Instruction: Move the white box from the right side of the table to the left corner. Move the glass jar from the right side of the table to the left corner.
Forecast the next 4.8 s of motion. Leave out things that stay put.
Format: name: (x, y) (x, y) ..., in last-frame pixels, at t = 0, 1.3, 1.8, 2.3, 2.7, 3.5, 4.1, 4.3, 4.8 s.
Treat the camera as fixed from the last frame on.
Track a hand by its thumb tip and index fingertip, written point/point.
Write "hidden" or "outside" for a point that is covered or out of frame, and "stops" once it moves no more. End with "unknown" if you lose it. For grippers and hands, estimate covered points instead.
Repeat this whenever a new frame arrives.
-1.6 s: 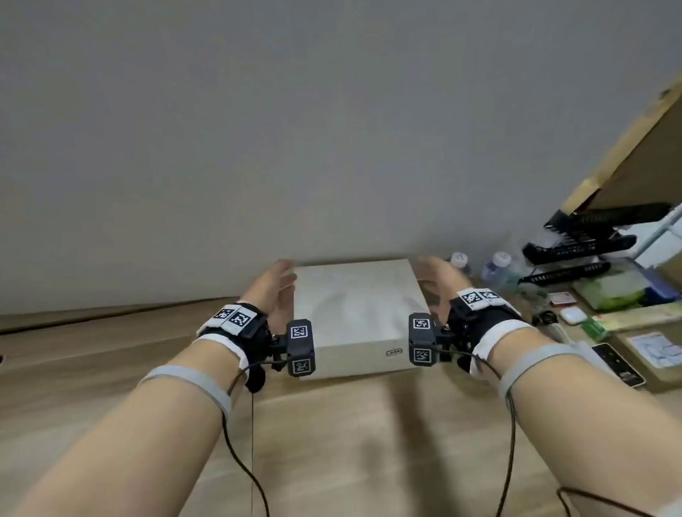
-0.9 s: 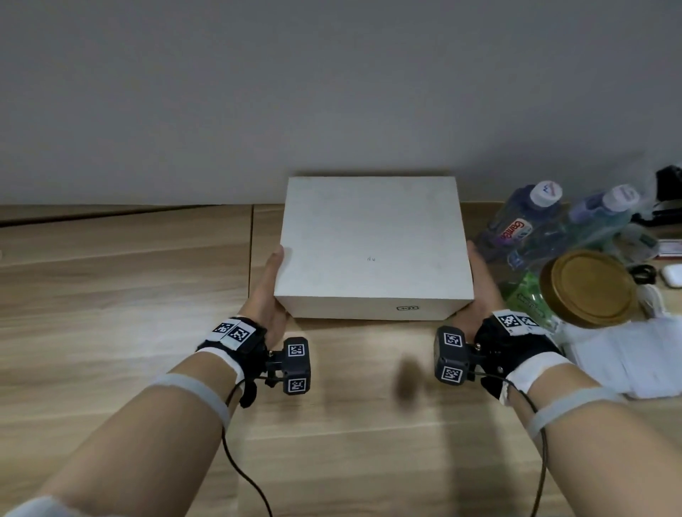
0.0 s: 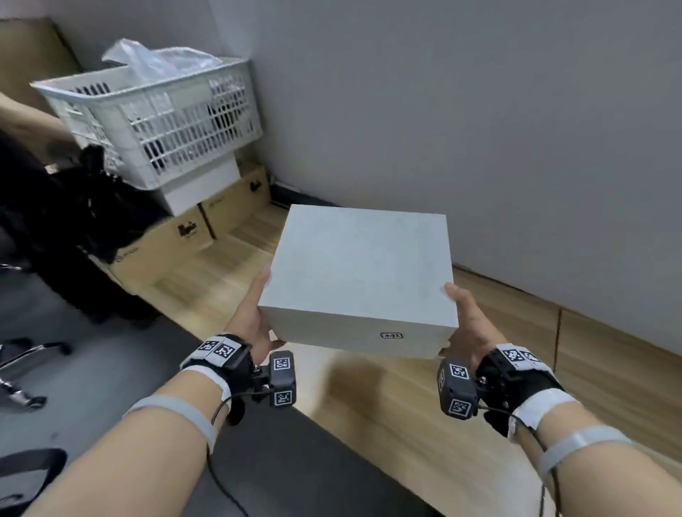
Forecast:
white cardboard box: (362, 277) (283, 239) (286, 220) stops
left hand: (272, 267)/(294, 281) (229, 209)/(230, 239) (243, 209)/(249, 215) (286, 215)/(296, 219) (511, 328)/(529, 332) outside outside outside outside
right hand: (441, 287)/(423, 306) (298, 214)/(292, 229) (286, 209)/(285, 216) (336, 235)/(335, 238) (592, 409)/(589, 405) unknown

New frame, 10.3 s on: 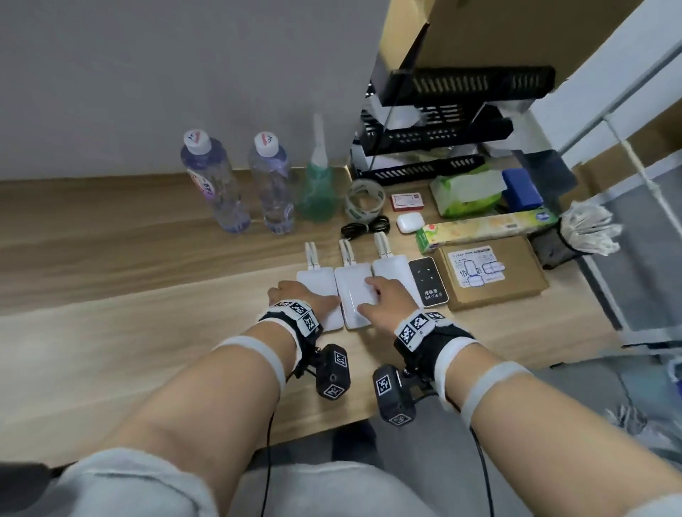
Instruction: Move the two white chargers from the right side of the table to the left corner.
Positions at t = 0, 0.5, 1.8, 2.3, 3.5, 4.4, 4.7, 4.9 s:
white charger with cable loop: (321, 295) (265, 348) outside outside outside outside stops
white charger with cable loop: (356, 294) (320, 301) outside outside outside outside stops
left hand: (340, 298)/(287, 292) (288, 342)/(251, 356) outside outside outside outside outside outside
right hand: (358, 308)/(367, 281) (305, 327)/(338, 289) outside outside outside outside outside outside

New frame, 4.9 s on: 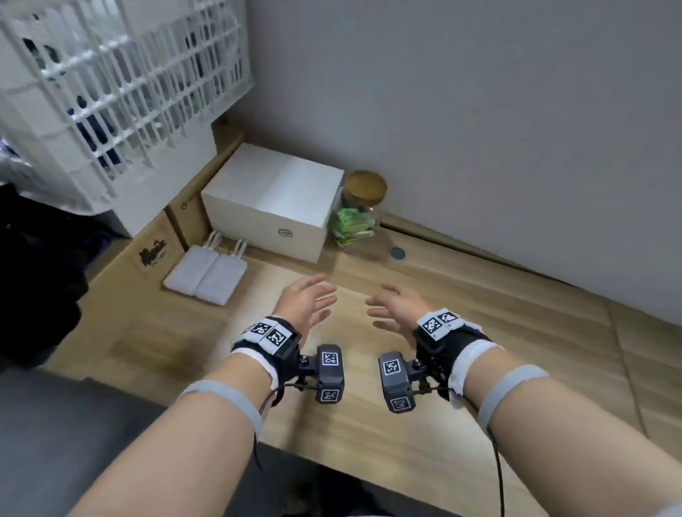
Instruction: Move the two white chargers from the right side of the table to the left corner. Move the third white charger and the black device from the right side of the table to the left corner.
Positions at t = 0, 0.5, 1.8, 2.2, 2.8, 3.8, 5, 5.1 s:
small black device: hidden outside outside outside outside outside (536, 469) (507, 456)
left hand: (328, 287)/(327, 277) (626, 383)/(630, 373) outside outside outside outside outside outside
right hand: (371, 301)/(380, 287) outside outside outside outside outside (557, 478)/(543, 463) (525, 462)/(515, 449)

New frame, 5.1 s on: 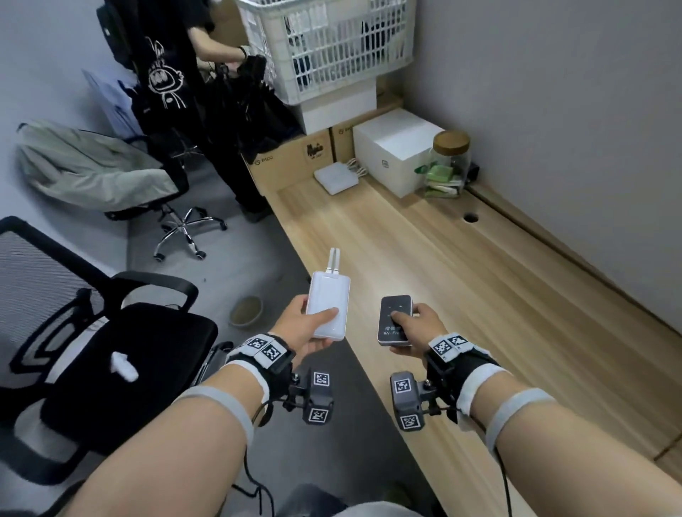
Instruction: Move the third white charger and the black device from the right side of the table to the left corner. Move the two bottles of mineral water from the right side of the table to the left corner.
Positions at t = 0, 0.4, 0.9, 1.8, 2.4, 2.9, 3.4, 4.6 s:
white charger with cable loop: (328, 305) (316, 242) (334, 203) (352, 195) stops
small black device: (395, 320) (368, 260) (367, 226) (364, 201) stops
left hand: (336, 309)/(324, 302) (316, 245)/(312, 239) (329, 198)/(324, 204) (338, 196)/(338, 197) (344, 189)/(342, 186) (389, 199)/(388, 198) outside unknown
right hand: (393, 312)/(399, 313) (361, 251)/(367, 254) (362, 216)/(367, 220) (365, 196)/(365, 194) (372, 199)/(373, 204) (413, 215)/(417, 217) outside unknown

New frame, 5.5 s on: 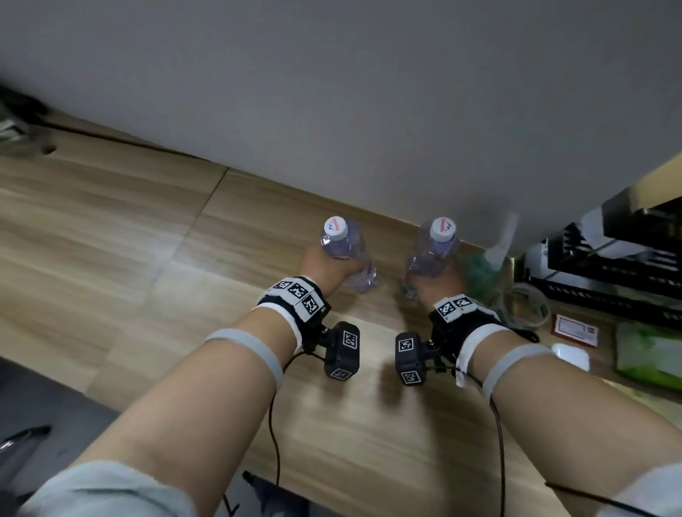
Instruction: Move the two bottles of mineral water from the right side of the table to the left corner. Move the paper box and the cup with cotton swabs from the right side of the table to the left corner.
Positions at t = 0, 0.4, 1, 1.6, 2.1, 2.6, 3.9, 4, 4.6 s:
water bottle with red label: (347, 254) (253, 283) outside outside outside outside outside outside hidden
clear water bottle with white cap: (429, 257) (362, 257) (29, 247) outside (2, 185) (29, 137) (19, 108) (19, 108) hidden
left hand: (359, 265)/(350, 251) (259, 266)/(251, 256) outside outside outside (18, 143)/(13, 131) (79, 192)/(84, 197) (97, 226)/(104, 228) outside
right hand: (409, 281)/(421, 258) (339, 275)/(355, 260) (12, 276)/(62, 249) outside/(10, 232) (10, 206)/(40, 192) (41, 159)/(65, 145) (68, 200)/(79, 197) (78, 241)/(82, 238) outside

